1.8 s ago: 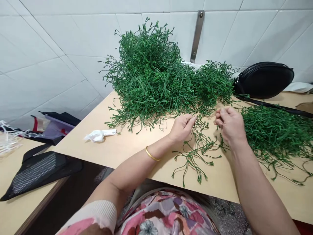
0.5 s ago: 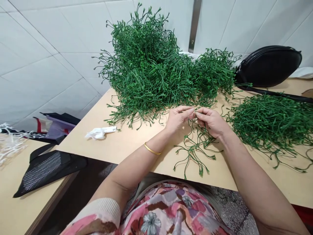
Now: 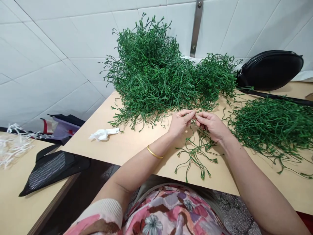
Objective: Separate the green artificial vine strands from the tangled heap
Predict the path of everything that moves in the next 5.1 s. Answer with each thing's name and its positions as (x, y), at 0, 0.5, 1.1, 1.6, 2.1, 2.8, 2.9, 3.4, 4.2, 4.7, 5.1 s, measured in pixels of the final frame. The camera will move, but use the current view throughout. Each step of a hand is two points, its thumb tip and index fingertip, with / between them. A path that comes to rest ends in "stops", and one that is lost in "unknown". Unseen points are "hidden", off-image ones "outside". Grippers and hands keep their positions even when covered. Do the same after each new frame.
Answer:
loose cluster of green vine strands: (197, 150) (197, 150) (194, 155) (197, 149) (200, 151) (199, 148) (198, 146) (183, 126) (193, 134) (181, 107) hidden
small tangle of green vine strands: hidden hidden hidden hidden hidden hidden hidden (225, 122) (223, 122) (218, 119) (205, 123)
left hand: (196, 113)/(196, 113) (194, 111)/(196, 112) (201, 119)/(198, 124) (198, 114)/(199, 119) outside/(268, 221) (194, 127)/(189, 129) (194, 124)/(192, 126) (193, 92)/(189, 98) (197, 131)/(190, 111) (175, 105)/(183, 101) (180, 110)/(195, 93)
right hand: (194, 116)/(195, 120) (193, 117)/(193, 122) (189, 137)/(198, 144) (254, 106)/(255, 105) (245, 117)/(242, 115) (206, 115)/(204, 118) (208, 115)/(205, 117) (222, 101)/(219, 102) (215, 107)/(213, 109) (212, 110)/(211, 109) (199, 123)/(198, 119)

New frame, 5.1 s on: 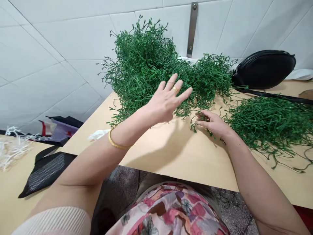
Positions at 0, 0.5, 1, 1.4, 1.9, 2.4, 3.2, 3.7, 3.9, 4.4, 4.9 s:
small tangle of green vine strands: (202, 121) (199, 123) (196, 120) (196, 123) (196, 126) (187, 128) (186, 130) (186, 131) (185, 130) (185, 126) (186, 127)
left hand: (176, 110)/(191, 92) (201, 112)/(196, 119) (189, 117)/(189, 114) (190, 120)/(190, 119) (195, 116)/(191, 116) (191, 122)/(190, 124) (193, 124)/(190, 121) (191, 123)/(189, 124) (192, 122)/(189, 122) (195, 121)/(193, 120) (193, 119)/(187, 118)
right hand: (196, 122)/(195, 117) (197, 126)/(193, 122) (196, 117)/(195, 118) (200, 113)/(197, 116) (194, 119)/(196, 120) (208, 115)/(200, 110) (196, 119)/(190, 120) (194, 122)/(191, 124) (194, 122)/(192, 125) (201, 110)/(201, 116) (196, 115)/(197, 114)

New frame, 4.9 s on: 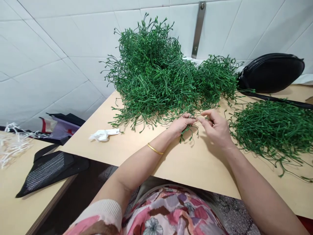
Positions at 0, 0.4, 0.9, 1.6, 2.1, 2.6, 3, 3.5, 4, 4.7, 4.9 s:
small tangle of green vine strands: (190, 129) (192, 133) (197, 129) (192, 128) (195, 128) (197, 127) (199, 127) (195, 127) (196, 130) (192, 130) (193, 129)
green artificial vine strand: (206, 118) (204, 121) (224, 115) (265, 103) hidden hidden hidden hidden hidden hidden hidden
left hand: (198, 122)/(192, 121) (201, 124)/(198, 124) (200, 118)/(196, 119) (197, 117)/(192, 117) (196, 117)/(191, 118) (197, 117)/(192, 117) (196, 121)/(194, 117) (197, 122)/(192, 120) (198, 126)/(196, 125) (197, 124)/(194, 122) (198, 123)/(193, 122)
right hand: (201, 118)/(202, 117) (199, 120)/(198, 123) unknown

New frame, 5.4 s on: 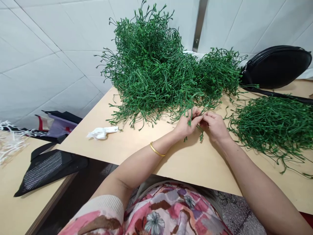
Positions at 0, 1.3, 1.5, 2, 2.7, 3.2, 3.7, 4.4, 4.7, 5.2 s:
small tangle of green vine strands: (196, 127) (193, 128) (193, 129) (197, 124) (196, 124) (200, 123) (198, 123) (199, 123) (199, 126) (202, 124)
left hand: (204, 117)/(198, 119) (198, 116)/(192, 116) (197, 116)/(193, 116) (195, 113)/(190, 113) (195, 113)/(191, 115) (199, 122)/(198, 117) (197, 120)/(196, 120) (200, 123)/(198, 123) (200, 122)/(196, 121) (201, 124)/(199, 121)
right hand: (201, 117)/(201, 120) (197, 121)/(197, 127) (195, 124)/(197, 130) (201, 118)/(202, 123) (198, 124)/(192, 123) (202, 117)/(202, 120) (199, 117)/(200, 121) (202, 123)/(206, 125) (198, 122)/(201, 123) (202, 117)/(206, 123)

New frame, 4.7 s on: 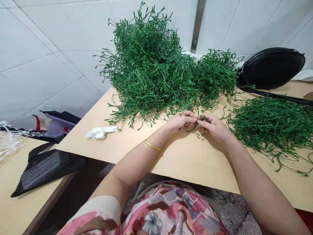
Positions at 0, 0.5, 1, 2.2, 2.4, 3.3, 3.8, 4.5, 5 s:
small tangle of green vine strands: (197, 125) (200, 123) (191, 124) (185, 118) (187, 115) (189, 122) (198, 120) (190, 124) (193, 123)
green artificial vine strand: (204, 119) (206, 118) (198, 121) (190, 124) (213, 117) hidden hidden hidden hidden
left hand: (198, 121)/(194, 121) (199, 124)/(197, 121) (195, 112)/(195, 115) unknown
right hand: (196, 122)/(199, 123) (200, 117)/(204, 122) (194, 122)/(190, 123) (190, 131)/(187, 130) (214, 119)/(214, 119) (210, 109)/(208, 108) (202, 132)/(200, 134) (201, 122)/(198, 119) (202, 123)/(200, 123)

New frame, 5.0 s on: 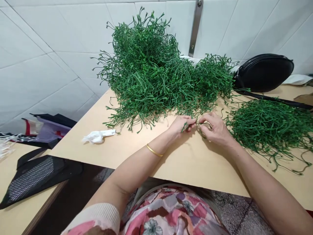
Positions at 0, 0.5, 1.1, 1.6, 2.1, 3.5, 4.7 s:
small tangle of green vine strands: (193, 125) (188, 124) (183, 121) (190, 123) (200, 135) (199, 133) (198, 127)
left hand: (198, 120)/(191, 124) (193, 118)/(190, 119) (188, 114)/(187, 116) (197, 119)/(192, 122) (200, 125)/(195, 127) (198, 120)/(195, 122) (197, 120)/(193, 122)
right hand: (201, 126)/(199, 125) (195, 124)/(192, 123) (186, 134)/(190, 142) (211, 112)/(206, 116) (202, 117)/(200, 125) (196, 125)/(193, 128) (202, 118)/(198, 119)

